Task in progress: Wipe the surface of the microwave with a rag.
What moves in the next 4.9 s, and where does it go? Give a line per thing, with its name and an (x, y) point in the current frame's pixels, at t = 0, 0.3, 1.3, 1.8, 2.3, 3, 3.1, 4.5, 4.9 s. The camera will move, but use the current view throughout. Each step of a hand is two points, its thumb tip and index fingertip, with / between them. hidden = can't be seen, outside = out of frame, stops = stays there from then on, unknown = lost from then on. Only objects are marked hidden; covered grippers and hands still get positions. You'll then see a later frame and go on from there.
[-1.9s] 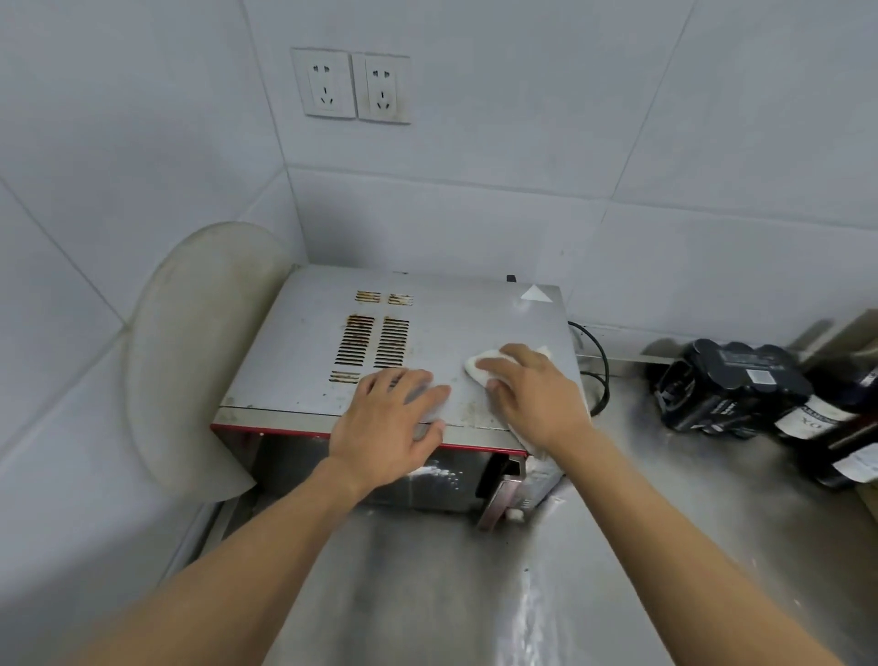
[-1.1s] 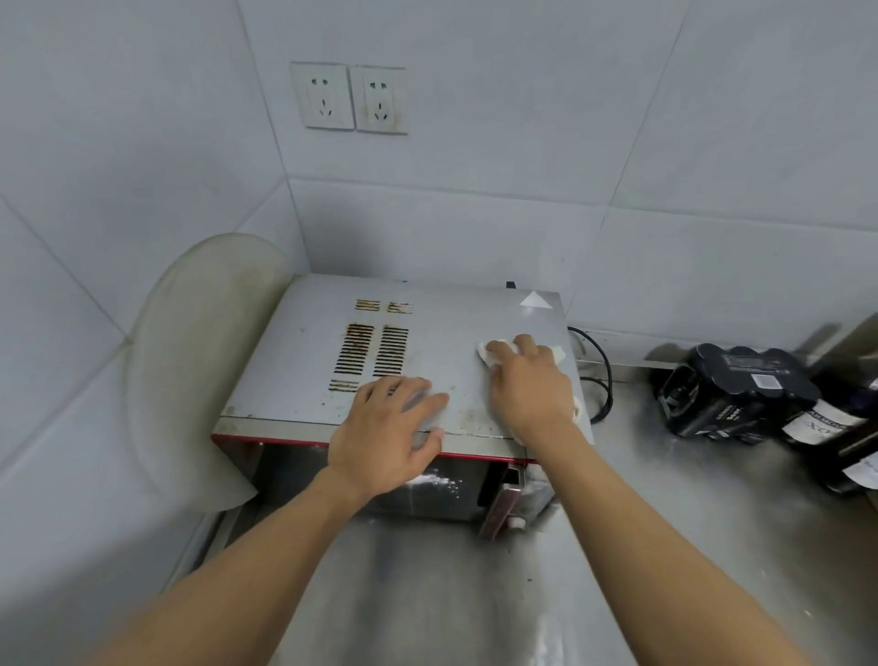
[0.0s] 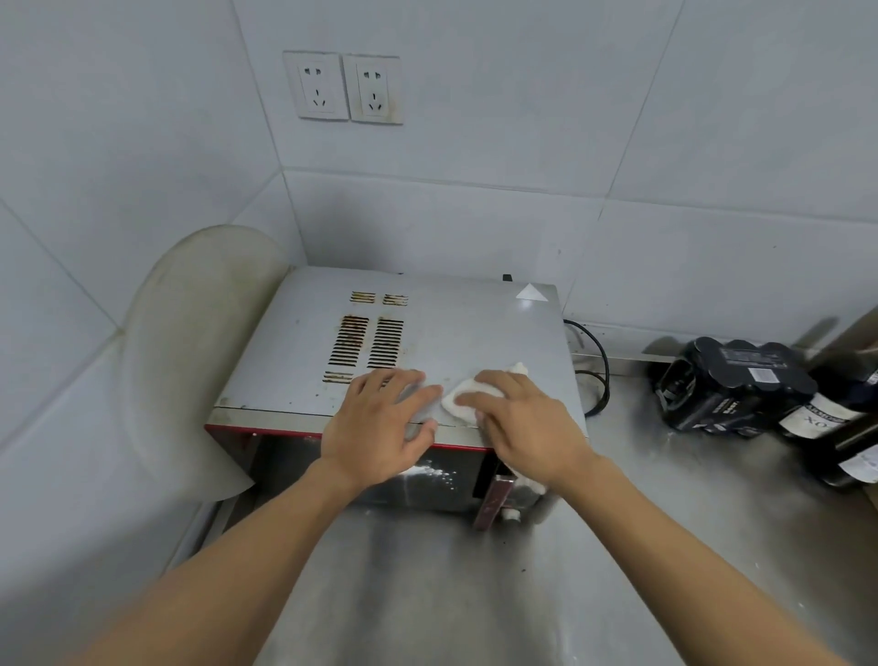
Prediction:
white rag: (483, 398) (481, 382) (484, 392) (480, 399) (485, 383) (486, 358) (478, 377) (483, 346) (521, 391)
right hand: (483, 414)/(458, 398) (478, 394)/(458, 378) (484, 406)/(464, 389) (477, 411)/(459, 394) (482, 392)/(468, 372) (480, 364)/(467, 350) (477, 388)/(462, 371) (476, 360)/(467, 339) (513, 400)/(502, 377)

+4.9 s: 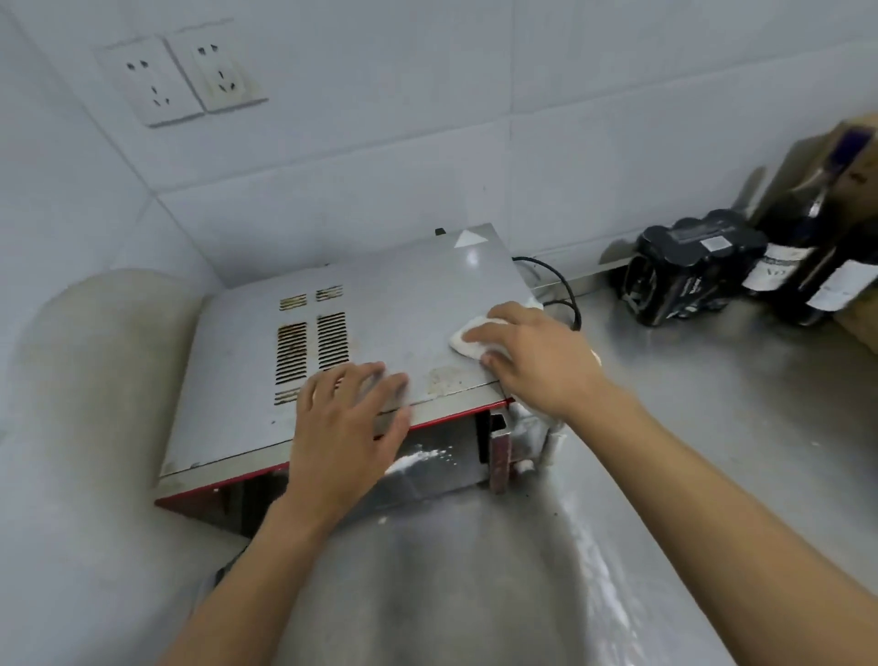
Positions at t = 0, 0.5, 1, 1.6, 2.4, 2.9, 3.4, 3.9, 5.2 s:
white rag: (487, 338) (611, 386) (563, 435) (543, 448) (536, 454) (549, 442) (568, 430) (556, 425) (540, 448)
left hand: (402, 409)/(396, 379) (509, 405)/(529, 375) (512, 423)/(529, 375) (511, 423)/(532, 376) (510, 422)/(530, 377) (511, 423)/(530, 376) (513, 423)/(530, 376) (513, 423)/(530, 378) (511, 418)/(538, 381)
right hand: (482, 349)/(463, 330) (604, 376)/(610, 346) (549, 447)/(556, 419) (526, 462)/(531, 436) (515, 467)/(517, 438) (530, 453)/(534, 424) (559, 425)/(565, 402) (537, 426)/(543, 402) (531, 454)/(532, 428)

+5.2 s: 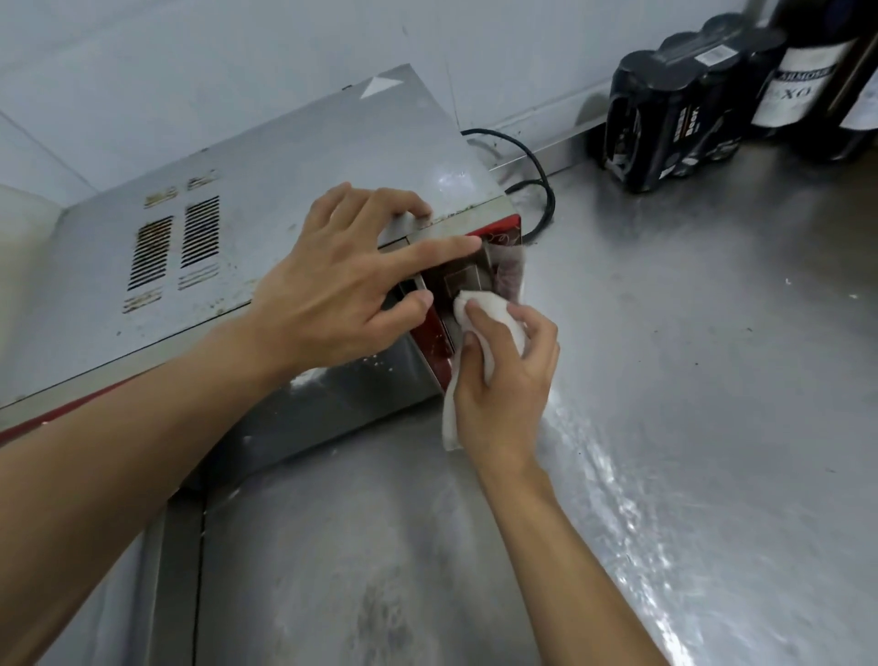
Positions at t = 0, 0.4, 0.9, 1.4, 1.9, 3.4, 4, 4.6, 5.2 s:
white rag: (486, 330) (485, 306) (482, 315) (482, 332) (490, 362) (517, 403) (495, 383) (487, 402) (520, 402)
right hand: (474, 338)/(472, 305) (475, 316)/(477, 281) (470, 324)/(470, 291) (470, 344)/(464, 315) (478, 366)/(470, 343) (520, 406)/(513, 381) (489, 388)/(480, 363) (482, 400)/(471, 377) (515, 382)/(513, 361)

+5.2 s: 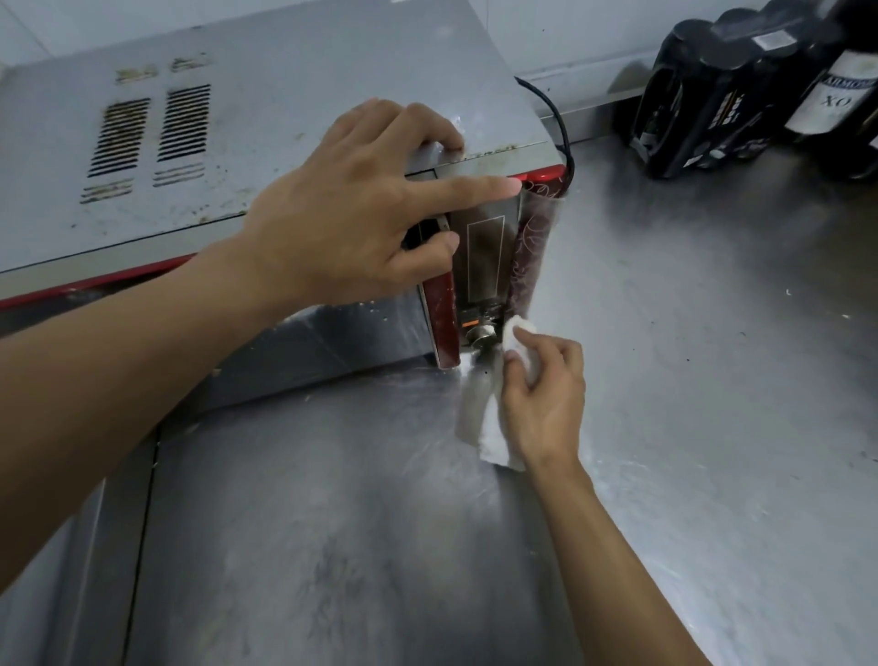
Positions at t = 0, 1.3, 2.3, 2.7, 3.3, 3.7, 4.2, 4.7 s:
white rag: (513, 373) (477, 378) (480, 351) (480, 351) (485, 347) (491, 343) (507, 357) (502, 353)
right hand: (512, 352)/(513, 330) (474, 376)/(468, 352) (474, 364)/(467, 341) (483, 388)/(469, 359) (481, 367)/(473, 341) (488, 357)/(480, 333) (506, 361)/(500, 332) (497, 363)/(492, 335)

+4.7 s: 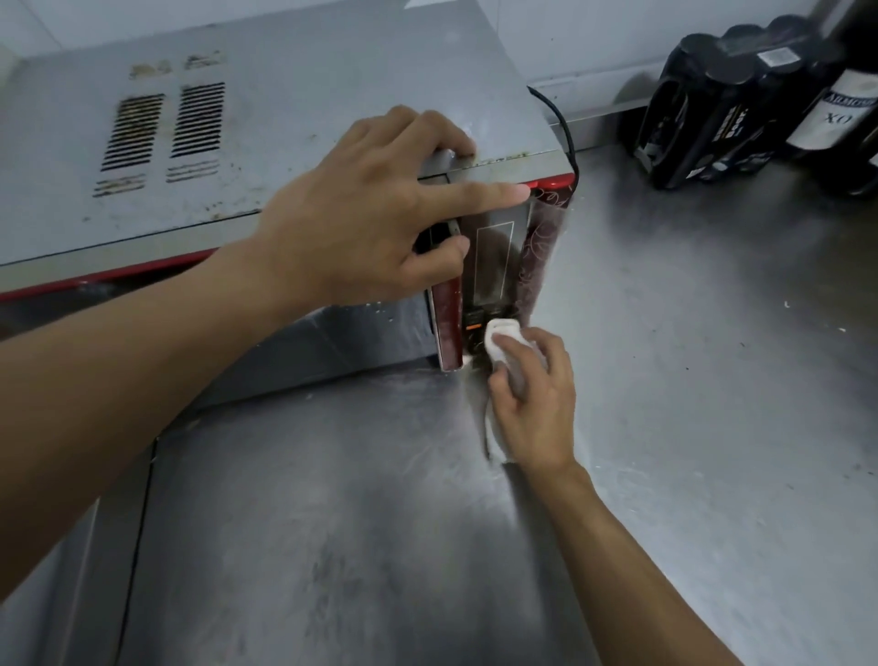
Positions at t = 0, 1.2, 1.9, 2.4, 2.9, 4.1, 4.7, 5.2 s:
white rag: (505, 357) (489, 366) (497, 388) (490, 391) (489, 383) (465, 397) (473, 395) (442, 399)
right hand: (500, 367)/(496, 339) (487, 366)/(484, 337) (498, 376)/(494, 348) (484, 396)/(476, 375) (475, 391)/(471, 372) (463, 418)/(463, 393) (469, 415)/(474, 391) (444, 430)/(432, 405)

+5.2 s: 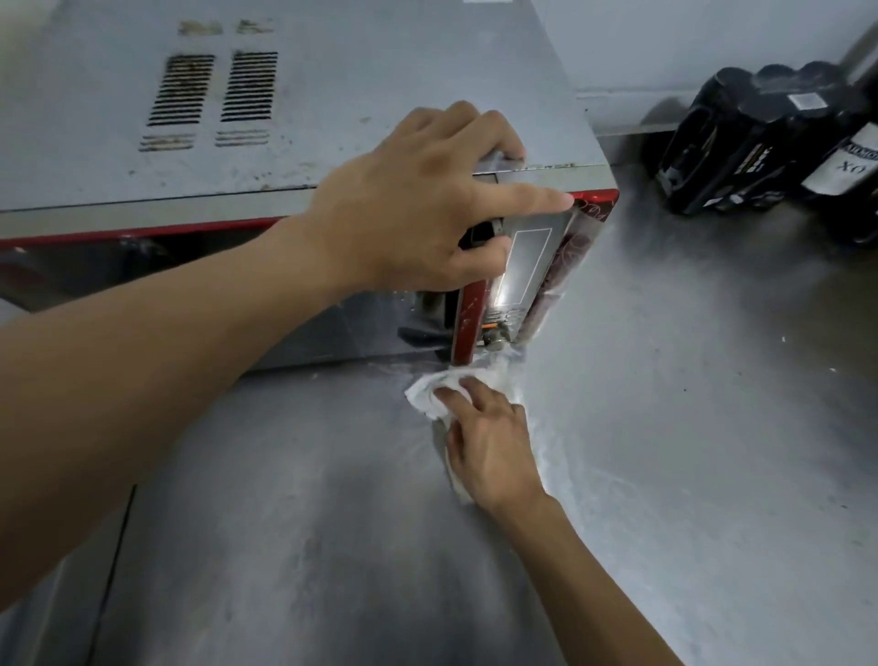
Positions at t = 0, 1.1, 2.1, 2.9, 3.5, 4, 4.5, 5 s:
white rag: (450, 393) (455, 397) (446, 422) (484, 379) (459, 383) (528, 349) (552, 344) (523, 362)
right hand: (450, 423)/(439, 398) (442, 422)/(432, 390) (454, 467)/(430, 434) (476, 415)/(463, 383) (453, 407)/(439, 375) (523, 364)/(524, 330) (548, 346)/(555, 310) (513, 376)/(509, 339)

